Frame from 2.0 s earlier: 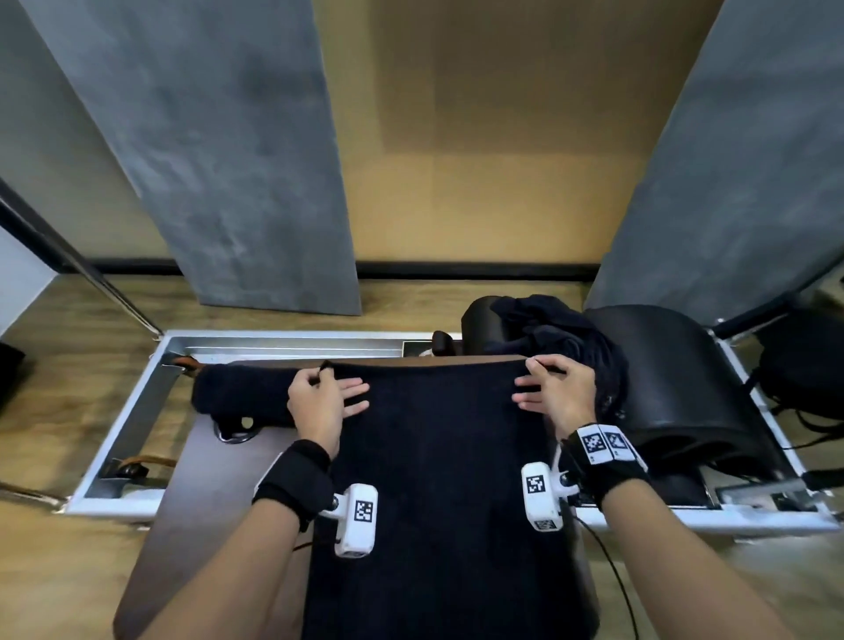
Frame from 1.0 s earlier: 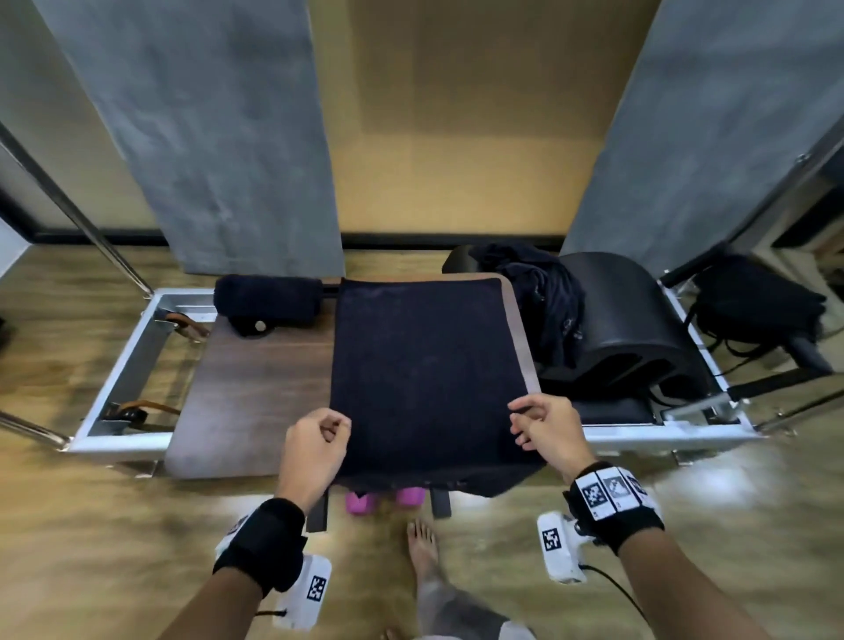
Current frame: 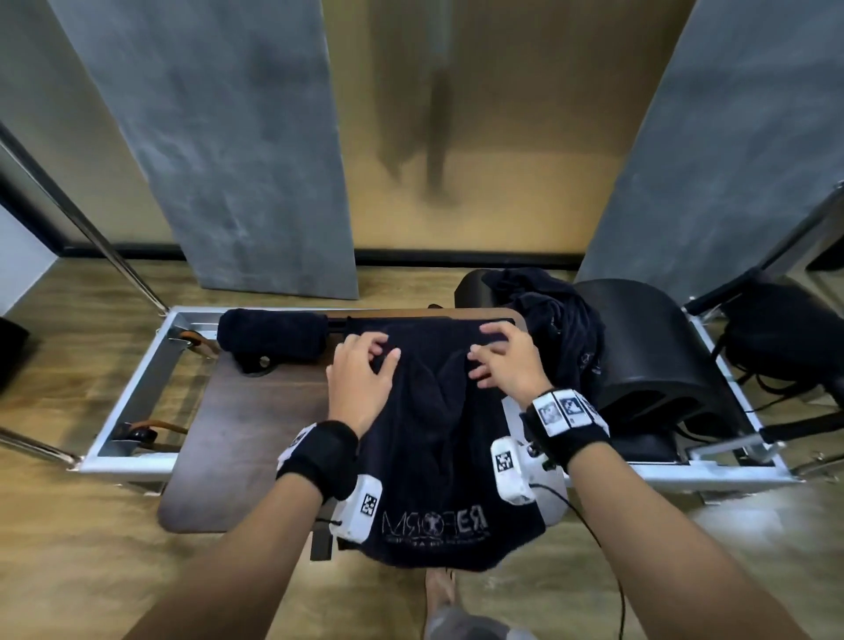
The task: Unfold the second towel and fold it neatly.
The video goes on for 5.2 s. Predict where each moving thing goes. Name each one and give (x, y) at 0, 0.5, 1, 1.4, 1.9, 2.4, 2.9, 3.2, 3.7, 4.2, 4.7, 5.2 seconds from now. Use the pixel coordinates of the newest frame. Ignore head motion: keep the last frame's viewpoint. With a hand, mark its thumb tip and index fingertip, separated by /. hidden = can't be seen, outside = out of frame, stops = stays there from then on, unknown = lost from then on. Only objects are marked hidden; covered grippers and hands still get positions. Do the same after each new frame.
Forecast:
dark navy towel with logo: (433, 435) (434, 437) (427, 428) (429, 421) (438, 399) (438, 385) (434, 396) (435, 380) (441, 277) (426, 400) (425, 319) (422, 423)
left hand: (396, 352)/(392, 349) (359, 427)/(355, 441) (389, 496)/(372, 496) (343, 537)/(351, 536) (337, 385)/(340, 380) (360, 310)/(356, 310) (364, 315)/(362, 313) (351, 302)/(351, 301) (290, 237)/(289, 233) (242, 266)/(238, 274) (262, 314)/(275, 321) (312, 447)/(312, 470)
right hand: (477, 348)/(480, 339) (510, 430)/(519, 433) (496, 492)/(495, 482) (512, 531)/(504, 521) (547, 394)/(548, 390) (516, 314)/(514, 311) (505, 325)/(500, 320) (521, 309)/(524, 311) (596, 235)/(592, 232) (599, 278)/(605, 281) (582, 325)/(570, 328) (532, 471)/(526, 489)

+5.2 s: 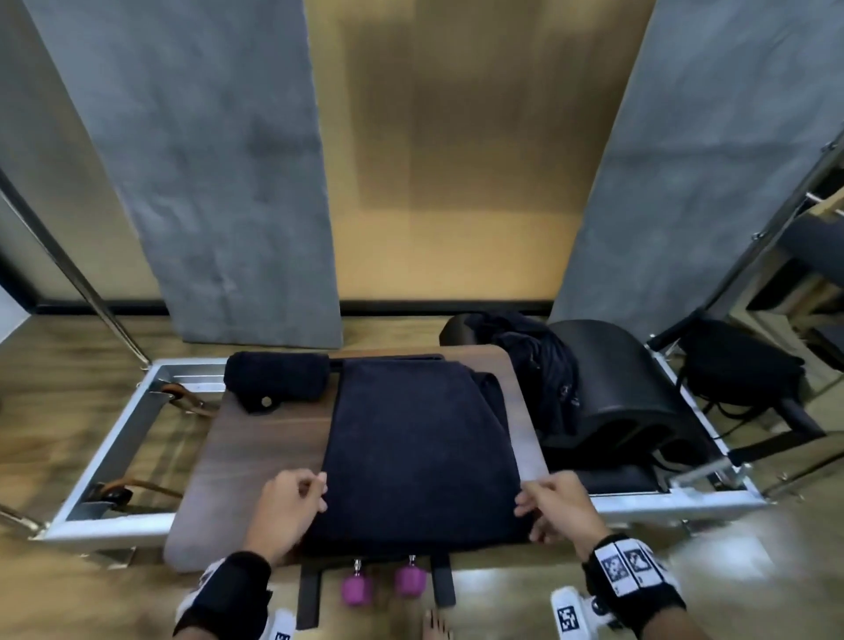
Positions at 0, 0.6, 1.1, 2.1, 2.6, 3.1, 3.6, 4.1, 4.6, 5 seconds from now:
dark navy towel with logo: (419, 455) (423, 459) (425, 460) (421, 456) (429, 475) (430, 441) (426, 438) (426, 458) (425, 462) (422, 452)
left hand: (319, 479)/(319, 502) (405, 468)/(406, 391) (404, 472)/(406, 392) (357, 570)/(361, 534) (343, 517)/(345, 516) (370, 392)/(366, 382) (433, 470)/(435, 464) (408, 504)/(415, 484) (399, 559)/(411, 516) (377, 549)/(389, 530)
right hand: (527, 488)/(523, 507) (483, 384)/(488, 391) (491, 380)/(501, 386) (519, 561)/(480, 505) (512, 526)/(508, 515) (508, 403)/(506, 394) (498, 430)/(484, 432) (458, 543)/(439, 523) (451, 570)/(440, 524) (456, 561)/(444, 535)

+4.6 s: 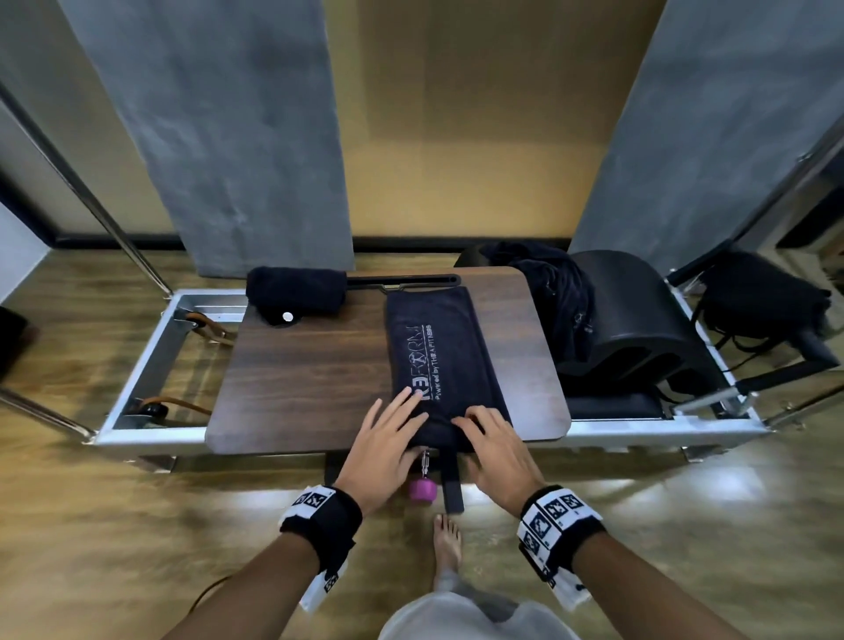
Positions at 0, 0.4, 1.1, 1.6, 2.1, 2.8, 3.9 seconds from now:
dark navy towel with logo: (442, 367) (439, 358) (440, 362) (442, 359) (443, 350) (440, 344) (443, 324)
left hand: (417, 448)/(427, 413) (396, 440)/(407, 425) (394, 408)/(395, 416) (407, 400)/(390, 403) (420, 393)/(418, 392) (426, 381)/(415, 367) (421, 327)/(417, 321)
right hand: (464, 460)/(454, 422) (469, 452)/(458, 431) (472, 421)/(463, 410) (453, 439)/(448, 420) (465, 389)/(456, 372) (454, 376)/(449, 364) (454, 356)/(455, 325)

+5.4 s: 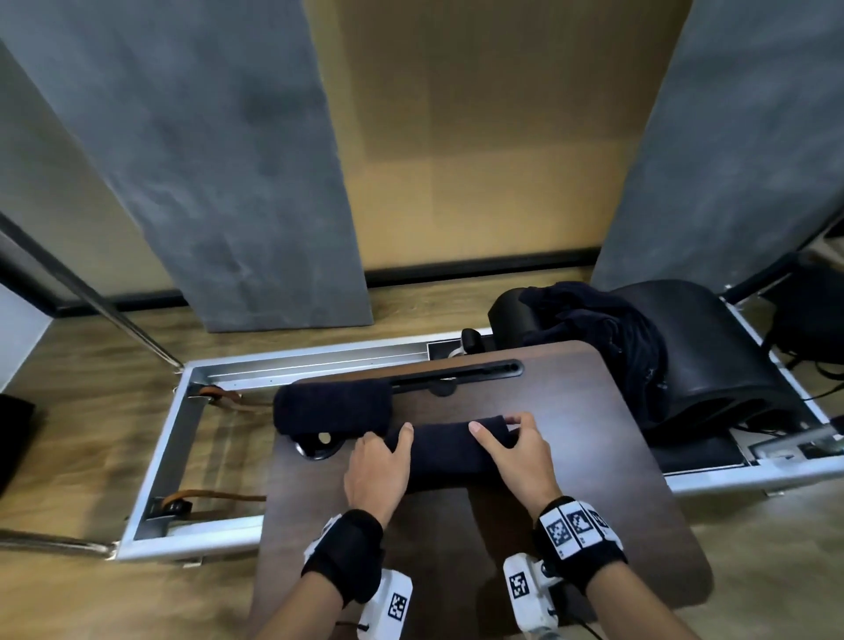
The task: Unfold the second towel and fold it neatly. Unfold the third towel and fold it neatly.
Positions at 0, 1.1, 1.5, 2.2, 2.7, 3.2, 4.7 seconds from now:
dark navy towel with logo: (448, 453) (333, 450) (339, 449) (335, 452) (332, 456) (332, 450) (328, 450)
left hand: (408, 421)/(391, 444) (280, 438)/(275, 451) (309, 430)/(277, 439) (288, 440)/(274, 441) (279, 447)/(276, 458) (282, 450)/(276, 448) (575, 393)/(567, 403)
right hand: (480, 423)/(502, 420) (364, 436)/(381, 454) (363, 432)/(391, 435) (360, 431)/(385, 439) (367, 445)/(374, 455) (364, 444)/(379, 442) (598, 388)/(591, 395)

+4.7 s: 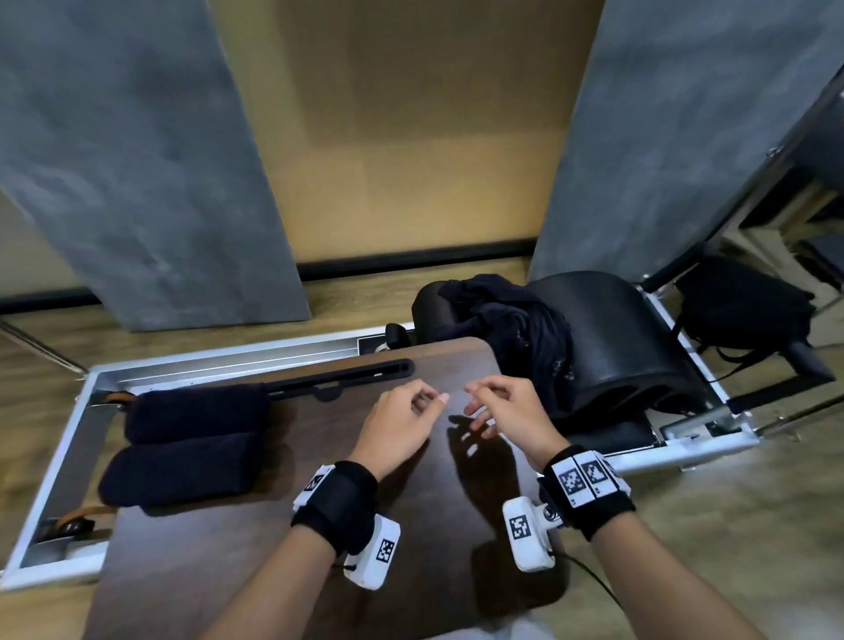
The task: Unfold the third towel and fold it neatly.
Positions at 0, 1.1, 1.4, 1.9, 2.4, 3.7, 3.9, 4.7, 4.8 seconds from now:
dark navy towel with logo: (517, 330) (530, 320) (579, 310) (645, 444) outside outside outside outside outside
left hand: (447, 395)/(442, 404) (555, 342)/(548, 342) (613, 334)/(580, 294) (641, 410)/(640, 418) outside outside outside outside outside
right hand: (474, 388)/(468, 395) (568, 288)/(565, 295) (632, 239)/(622, 247) (734, 386)/(738, 327) outside outside outside outside outside

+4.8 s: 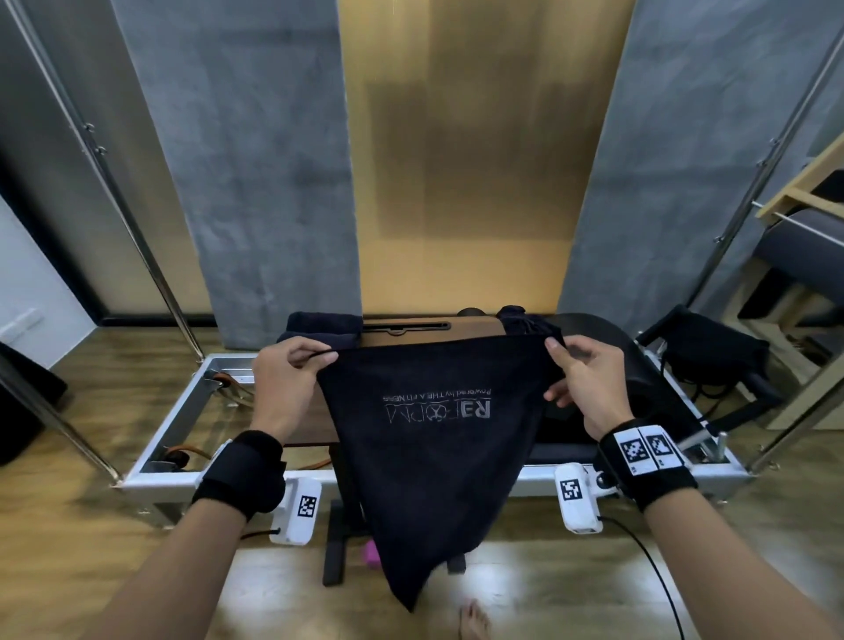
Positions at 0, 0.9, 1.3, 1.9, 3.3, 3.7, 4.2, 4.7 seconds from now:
dark navy towel with logo: (433, 449) (440, 374) (439, 381) (437, 381) (439, 383) (439, 381) (437, 379) (439, 367)
left hand: (333, 357)/(330, 353) (374, 311)/(377, 310) (378, 320)/(378, 315) (383, 392)/(386, 394) (396, 388)/(387, 391) (382, 374)/(369, 363) (420, 453)/(402, 413) (384, 415)/(388, 416)
right hand: (549, 340)/(546, 349) (504, 310)/(499, 318) (491, 318)/(488, 315) (492, 389)/(491, 389) (487, 398)/(498, 397) (503, 369)/(509, 363) (485, 433)/(488, 408) (505, 424)/(500, 418)

